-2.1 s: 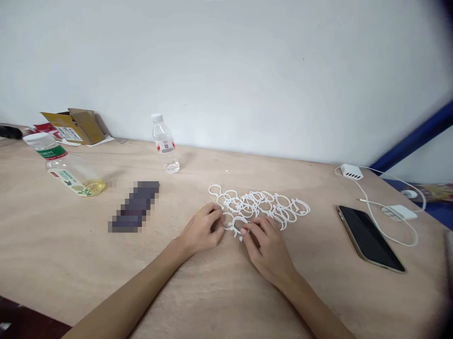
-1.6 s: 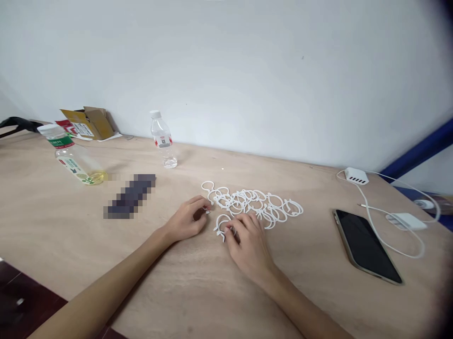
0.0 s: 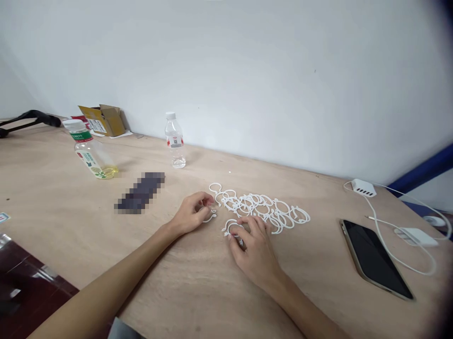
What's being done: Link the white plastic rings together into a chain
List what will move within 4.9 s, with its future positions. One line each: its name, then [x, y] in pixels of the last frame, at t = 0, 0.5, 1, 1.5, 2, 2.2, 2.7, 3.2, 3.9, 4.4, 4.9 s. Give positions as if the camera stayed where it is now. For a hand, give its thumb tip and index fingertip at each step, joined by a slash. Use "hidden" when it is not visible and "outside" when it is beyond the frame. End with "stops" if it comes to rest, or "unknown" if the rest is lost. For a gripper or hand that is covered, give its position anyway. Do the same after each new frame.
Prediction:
white plastic ring: [208, 214] [209, 215] [210, 216] [209, 208] [209, 211] [208, 211] [208, 209] [214, 213] [217, 232] [209, 239] [202, 241]
white plastic ring: [231, 227] [233, 226] [235, 227] [232, 215] [232, 215] [232, 215] [232, 215] [226, 221] [225, 224] [227, 226] [224, 228]
white plastic ring: hidden hidden hidden [237, 228] [237, 224] [237, 220] [238, 213] stops
left hand: [208, 208]/[214, 204] [211, 208]/[214, 205] [211, 207]/[214, 205] [216, 211]/[219, 206] [218, 214]/[217, 203] [215, 217]/[219, 205] [208, 216]/[218, 204] [216, 221]/[221, 209] [221, 245]/[228, 231] [219, 255]/[220, 249] [213, 221]/[222, 221]
right hand: [234, 233]/[231, 236] [236, 232]/[232, 233] [238, 230]/[232, 231] [239, 228]/[234, 227] [236, 233]/[231, 237] [234, 234]/[230, 235] [243, 226]/[238, 224] [235, 232]/[231, 220] [233, 239]/[227, 237] [231, 235]/[227, 237] [236, 237]/[226, 234]

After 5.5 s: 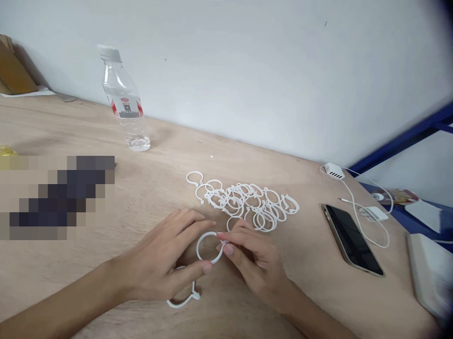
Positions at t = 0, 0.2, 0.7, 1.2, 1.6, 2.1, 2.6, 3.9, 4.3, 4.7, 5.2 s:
white plastic ring: [210, 248] [208, 246] [193, 263] [180, 271] stops
white plastic ring: [236, 225] [236, 225] [236, 225] [235, 228] [211, 249] [207, 245] [204, 254] [200, 248] stops
white plastic ring: hidden hidden hidden hidden hidden hidden hidden hidden [231, 222] [209, 225] [199, 223]
left hand: [207, 264]/[217, 233] [208, 257]/[214, 250] [202, 255]/[208, 255] [199, 245]/[213, 238] [209, 267]/[218, 231] [207, 257]/[209, 248] [194, 264]/[214, 249] [197, 234]/[218, 209] [201, 240]/[217, 217] [205, 243]/[211, 219] [192, 226]/[192, 238]
right hand: [228, 246]/[214, 239] [229, 242]/[217, 234] [246, 225]/[239, 232] [233, 235]/[225, 223] [223, 268]/[214, 281] [226, 240]/[215, 237] [234, 232]/[232, 231] [223, 245]/[216, 252] [234, 232]/[226, 234] [218, 223]/[223, 226] [208, 226]/[202, 225]

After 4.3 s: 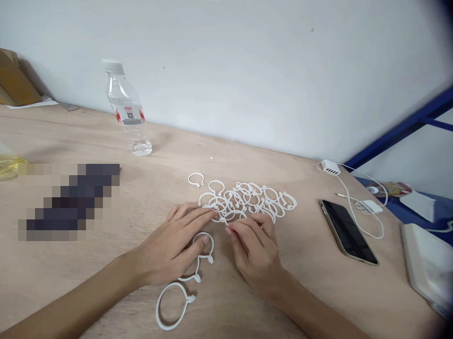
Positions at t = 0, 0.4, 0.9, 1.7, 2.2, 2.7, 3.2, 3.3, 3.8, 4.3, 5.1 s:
white plastic ring: [232, 218] [211, 221] [202, 219] [201, 243] [191, 256] stops
white plastic ring: hidden hidden hidden hidden [203, 206] [202, 209] [199, 209] [198, 208] [204, 214] [202, 227] [203, 241]
left hand: [205, 236]/[219, 215] [208, 239]/[213, 216] [196, 223]/[197, 234] [205, 247]/[188, 251] [202, 247]/[213, 247] [195, 225]/[197, 230] [201, 219]/[203, 222] [202, 219]/[205, 220] [204, 225]/[207, 206] [203, 232]/[206, 219] [206, 255]/[220, 233]
right hand: [235, 228]/[227, 229] [220, 219]/[224, 222] [210, 222]/[205, 222] [209, 233]/[204, 248] [214, 215]/[206, 212] [214, 215]/[206, 205] [209, 219]/[199, 216] [210, 220]/[199, 217] [211, 223]/[198, 224] [212, 222]/[208, 212] [219, 212]/[213, 209]

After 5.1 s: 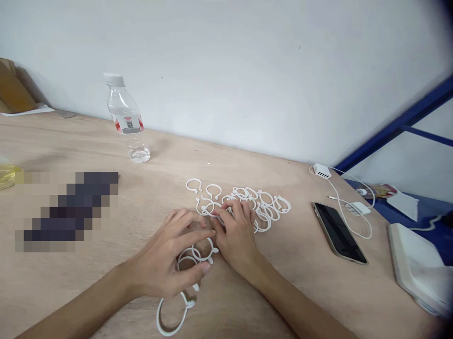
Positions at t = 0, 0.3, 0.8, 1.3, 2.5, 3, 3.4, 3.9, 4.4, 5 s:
white plastic ring: [202, 247] [221, 260] stops
white plastic ring: [212, 210] [207, 214] [211, 214] [205, 222] [199, 228] [201, 242] [190, 242] hidden hidden hidden
white plastic ring: hidden hidden [195, 210] [198, 207] [198, 207] [198, 207] [198, 219] [197, 224] [196, 230] [199, 234]
left hand: [205, 261]/[219, 238] [194, 223]/[203, 211] [193, 217]/[194, 222] [196, 226]/[210, 223] [201, 234]/[204, 222] [202, 239]/[207, 223] [199, 225]/[195, 228] [195, 228]/[197, 226] [204, 234]/[210, 222] [203, 244]/[210, 227]
right hand: [217, 217]/[211, 214] [214, 218]/[206, 218] [220, 217]/[206, 216] [209, 220]/[204, 214] [209, 225]/[199, 237] [209, 225]/[202, 232] [217, 221]/[206, 241] [211, 225]/[203, 218] [208, 222]/[202, 225] [224, 224]/[226, 231]

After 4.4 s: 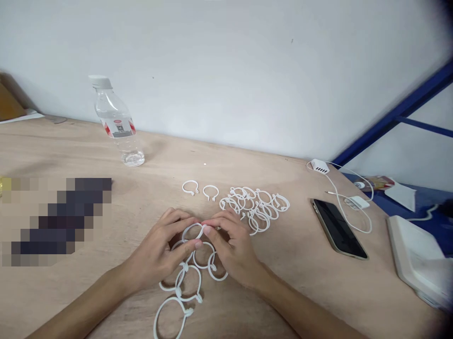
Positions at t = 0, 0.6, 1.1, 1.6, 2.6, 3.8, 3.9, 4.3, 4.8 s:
white plastic ring: hidden [225, 222] [199, 226] [197, 235] [195, 234] hidden hidden hidden hidden
white plastic ring: hidden hidden hidden hidden [226, 210] [202, 231] [202, 239] [198, 244] [220, 232]
left hand: [201, 238]/[206, 225] [200, 248]/[207, 230] [199, 240]/[200, 210] [200, 245]/[207, 232] [193, 242]/[205, 222] [191, 243]/[202, 252] [192, 247]/[199, 255] [197, 251]/[198, 253] [194, 251]/[210, 227]
right hand: [204, 226]/[198, 229] [222, 226]/[223, 233] [203, 222]/[203, 234] [205, 225]/[202, 228] [223, 206]/[218, 207] [202, 229]/[205, 234] [204, 226]/[206, 236] [203, 231]/[202, 242] [225, 204]/[236, 210]

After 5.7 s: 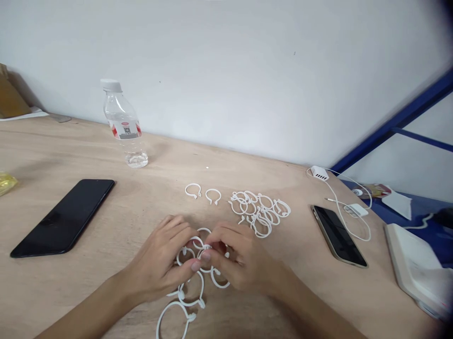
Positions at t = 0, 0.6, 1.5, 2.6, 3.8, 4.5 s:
white plastic ring: [213, 196] [212, 195] [180, 233] hidden hidden hidden
white plastic ring: hidden hidden hidden hidden [238, 198] [192, 220]
left hand: [203, 256]/[200, 248] [201, 251]/[211, 228] [191, 225]/[187, 236] [194, 229]/[193, 207] [194, 244]/[204, 223] [185, 230]/[194, 237]
right hand: [203, 253]/[206, 258] [212, 203]/[222, 208] [196, 228]/[198, 236] [196, 198]/[198, 207] [241, 201]/[240, 200] [191, 219]/[193, 216]

